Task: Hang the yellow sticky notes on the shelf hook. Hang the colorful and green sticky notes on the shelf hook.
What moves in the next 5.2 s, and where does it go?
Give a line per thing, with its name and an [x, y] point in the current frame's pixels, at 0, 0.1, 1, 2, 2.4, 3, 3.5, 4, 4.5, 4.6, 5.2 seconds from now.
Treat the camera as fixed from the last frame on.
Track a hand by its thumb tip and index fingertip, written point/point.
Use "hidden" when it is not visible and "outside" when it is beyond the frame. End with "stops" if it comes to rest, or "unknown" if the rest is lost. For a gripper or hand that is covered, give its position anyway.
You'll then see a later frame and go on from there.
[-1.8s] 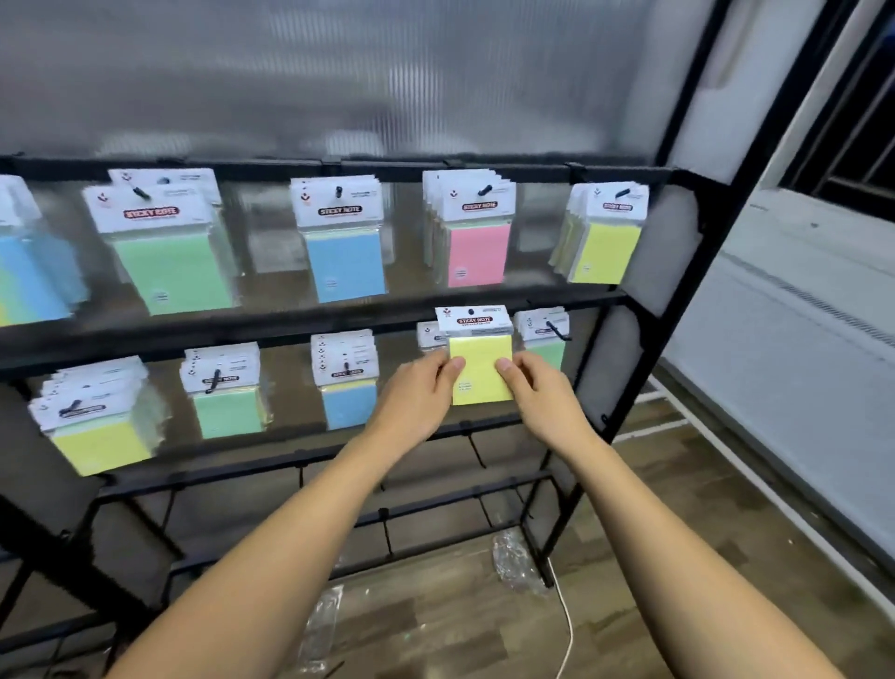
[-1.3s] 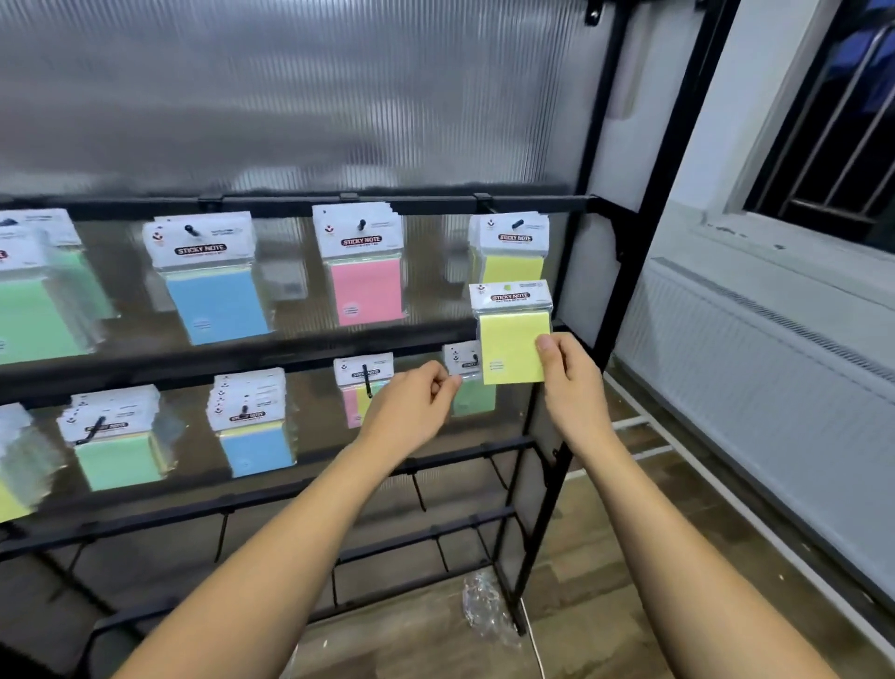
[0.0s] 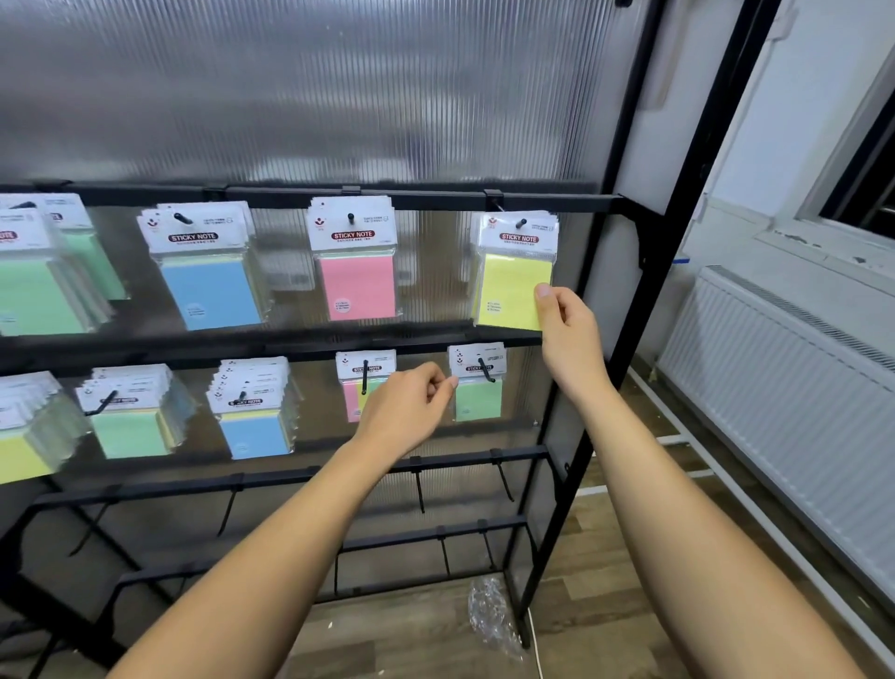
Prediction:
multicolor striped sticky note pack: [364, 384] [364, 384] [364, 384] [372, 408] [358, 464] [215, 530] outside outside outside outside outside
green sticky note pack: [478, 382] [478, 382] [478, 382] [476, 408] [456, 461] [312, 505] [102, 511] outside outside outside outside
left hand: [453, 375]/[442, 393] [449, 381]/[438, 397] [367, 421]/[339, 415] [363, 411]/[356, 432] [341, 469]/[336, 494] [191, 545]/[190, 567] outside outside outside outside outside
right hand: [542, 287]/[540, 318] [530, 301]/[528, 335] [466, 399]/[497, 397] [493, 410]/[496, 439] [479, 463]/[497, 499] [343, 501]/[362, 534] [147, 507]/[168, 543] [18, 495]/[20, 538] outside outside outside/[8, 323]

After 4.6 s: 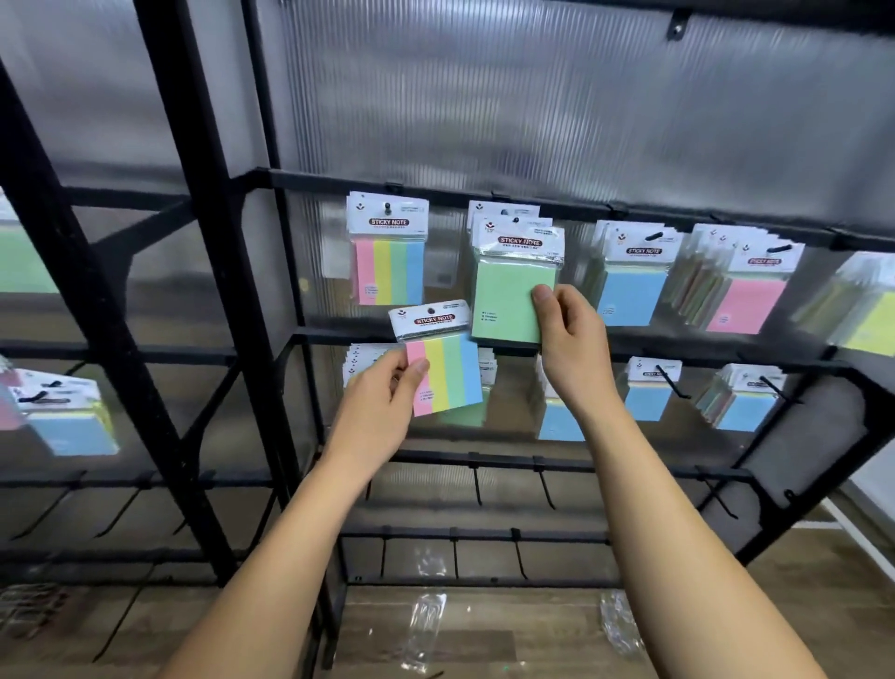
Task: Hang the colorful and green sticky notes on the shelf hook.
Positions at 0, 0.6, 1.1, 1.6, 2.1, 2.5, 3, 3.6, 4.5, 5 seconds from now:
multicolor striped sticky note pack: [439, 358] [425, 341] [405, 349] [381, 344] [390, 264] [390, 250] [390, 254] [390, 248] [392, 239] [389, 239]
green sticky note pack: [513, 283] [508, 268] stops
left hand: [422, 361]/[420, 386] [406, 342]/[410, 366] [386, 351]/[388, 375] [357, 348]/[363, 359] [341, 350]/[343, 376] [331, 342]/[334, 370] [340, 335]/[339, 360] [360, 221]/[352, 249] [389, 232]/[381, 256] [470, 238]/[456, 261]
right hand: [538, 288]/[551, 325] [532, 271]/[543, 306] [492, 326]/[487, 359] [401, 334]/[414, 366] [414, 262]/[430, 299] [413, 242]/[422, 282] [415, 263]/[437, 306] [417, 229]/[427, 250] [421, 228]/[425, 252] [520, 251]/[526, 268]

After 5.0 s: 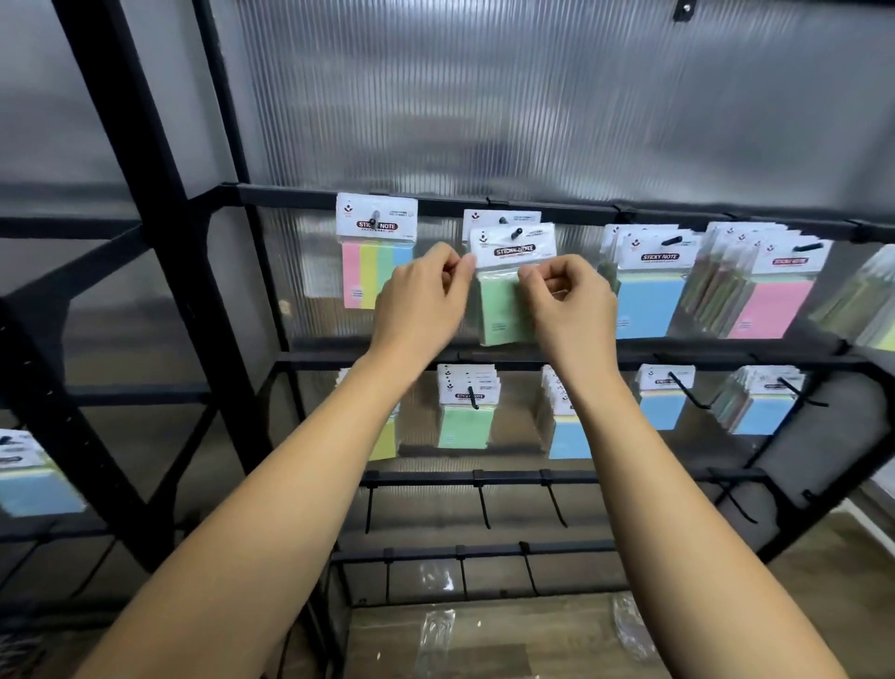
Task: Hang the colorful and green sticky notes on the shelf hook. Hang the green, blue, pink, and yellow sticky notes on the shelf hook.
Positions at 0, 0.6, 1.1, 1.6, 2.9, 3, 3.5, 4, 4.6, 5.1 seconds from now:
yellow sticky note pack: [887, 319] [887, 319] [887, 319] [887, 319] [887, 319] [887, 319] [887, 319] [887, 319] outside [864, 283]
green sticky note pack: [512, 284] [503, 261] [493, 267] stops
bunch of blue sticky note packs: [649, 284] [649, 284] [649, 284] [648, 283] [622, 269] stops
bunch of pink sticky note packs: [775, 287] [775, 287] [775, 287] [775, 287] [772, 285] [765, 280] [749, 273] stops
left hand: [469, 254]/[454, 280] [490, 245]/[470, 260] [524, 274]/[508, 287] [635, 273]/[610, 286] [766, 274]/[734, 288] [761, 267]/[730, 282] [744, 264]/[714, 281] [814, 314]/[781, 325] outside/[870, 292] [868, 264]/[824, 284]
right hand: [526, 266]/[533, 285] [530, 236]/[542, 247] [551, 268]/[561, 280] [687, 268]/[694, 280] [809, 276]/[819, 286] [796, 268]/[807, 280] [774, 263]/[784, 275] [881, 320]/[885, 340] outside outside

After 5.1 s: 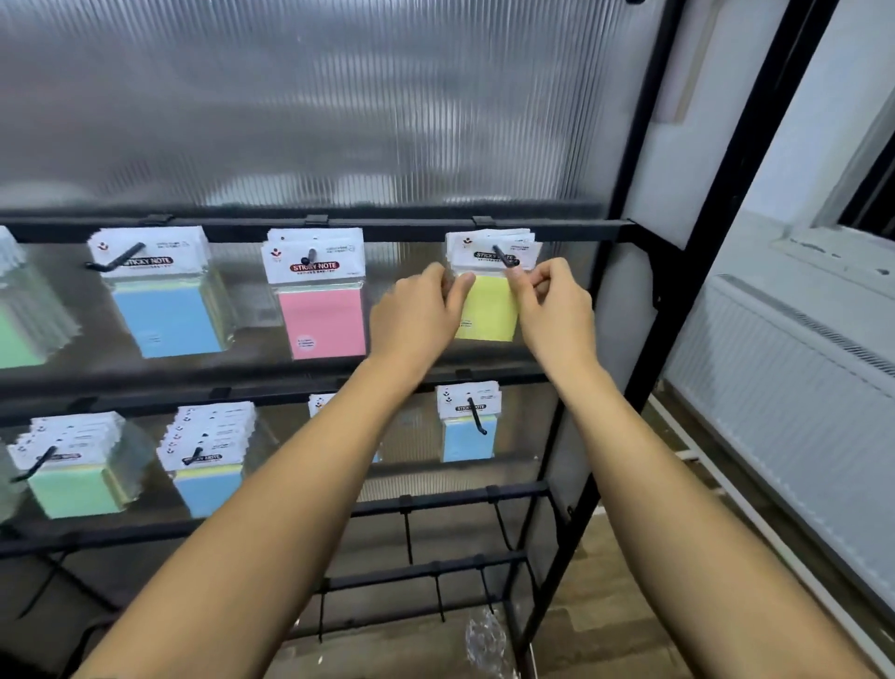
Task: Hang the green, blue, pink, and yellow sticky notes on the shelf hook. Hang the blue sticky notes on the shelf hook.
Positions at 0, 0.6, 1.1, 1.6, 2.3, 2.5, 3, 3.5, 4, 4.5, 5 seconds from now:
blue sticky note pack: [323, 409] [323, 409] [323, 409] [357, 437] [352, 512] [336, 530] [198, 532] [21, 505] outside outside [30, 402]
blue sticky note pack: [468, 423] [468, 423] [468, 423] [461, 435] [473, 479] [432, 503] [289, 508] [79, 519] outside outside outside
left hand: [467, 272]/[441, 296] [409, 452]/[392, 465] [358, 459]/[312, 458] [357, 460]/[329, 459] [334, 530]/[329, 564] [314, 551]/[311, 578] [176, 554]/[162, 598] [7, 519]/outside outside outside outside/[7, 449]
right hand: [513, 267]/[528, 290] [491, 446]/[502, 458] [459, 451]/[490, 453] [465, 447]/[484, 455] [493, 495]/[507, 527] [458, 512]/[472, 541] [340, 507]/[344, 541] [196, 506]/[195, 552] [104, 364]/[103, 404] [125, 355]/[107, 397] [144, 353]/[122, 393]

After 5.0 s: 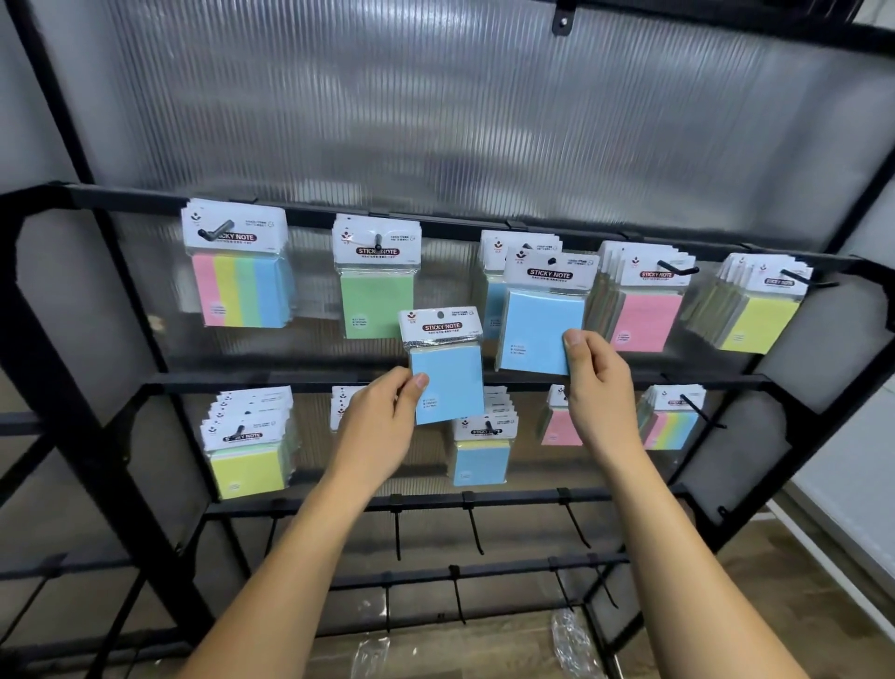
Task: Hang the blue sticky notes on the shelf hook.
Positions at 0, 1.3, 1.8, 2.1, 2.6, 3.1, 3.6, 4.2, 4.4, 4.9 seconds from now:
blue sticky note pack: [445, 365] [507, 370] [555, 316] [551, 316] [531, 301] [523, 295] stops
blue sticky note pack: [544, 314] [531, 292] [531, 292] [531, 292] hidden hidden hidden hidden hidden hidden
left hand: [419, 375]/[416, 403] [478, 378]/[460, 411] [483, 380]/[468, 402] [487, 381]/[475, 398] [486, 387]/[472, 402] [486, 431]/[467, 445] [485, 472]/[464, 469] [563, 466]/[539, 467] [583, 461]/[558, 460] [572, 443]/[540, 430]
right hand: [572, 332]/[559, 362] [531, 382]/[526, 410] [591, 328]/[571, 350] [581, 328]/[565, 354] [559, 304]/[560, 341] [555, 347]/[539, 380] [556, 456]/[560, 485] [620, 447]/[624, 469] [665, 448]/[672, 472] [666, 432]/[686, 432]

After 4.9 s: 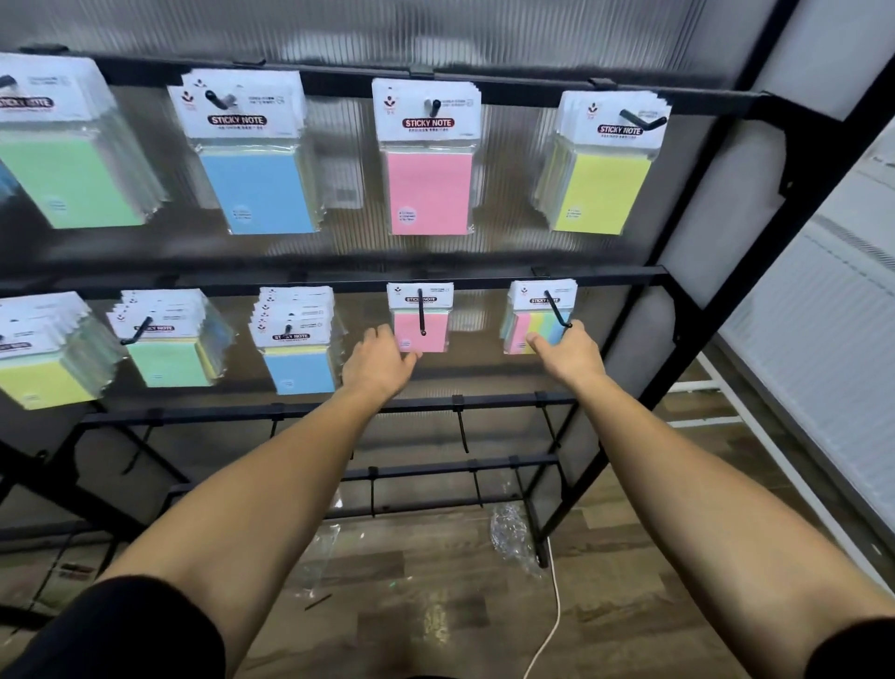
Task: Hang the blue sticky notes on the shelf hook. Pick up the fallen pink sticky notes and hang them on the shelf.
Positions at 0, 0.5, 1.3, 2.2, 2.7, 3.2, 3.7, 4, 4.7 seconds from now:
pink sticky note pack: [421, 319] [429, 322] [421, 380] [488, 540] stops
multicolor striped sticky note pack: [540, 318] [532, 325] [554, 382] [517, 430] [511, 430] [573, 484] [583, 504] [555, 549] [508, 574]
left hand: [416, 349]/[388, 336] [424, 334]/[405, 341] [392, 378]/[388, 409] [409, 407]/[401, 420] [415, 398]/[407, 408] [498, 458]/[487, 462] [513, 491]/[505, 494] [494, 544]/[489, 542] [483, 549]/[474, 530]
right hand: [529, 335]/[560, 335] [542, 336]/[560, 346] [581, 379]/[583, 415] [545, 423]/[553, 459] [543, 434]/[538, 463] [600, 491]/[595, 519] [601, 516]/[596, 534] [567, 558]/[561, 570] [516, 579]/[515, 587]

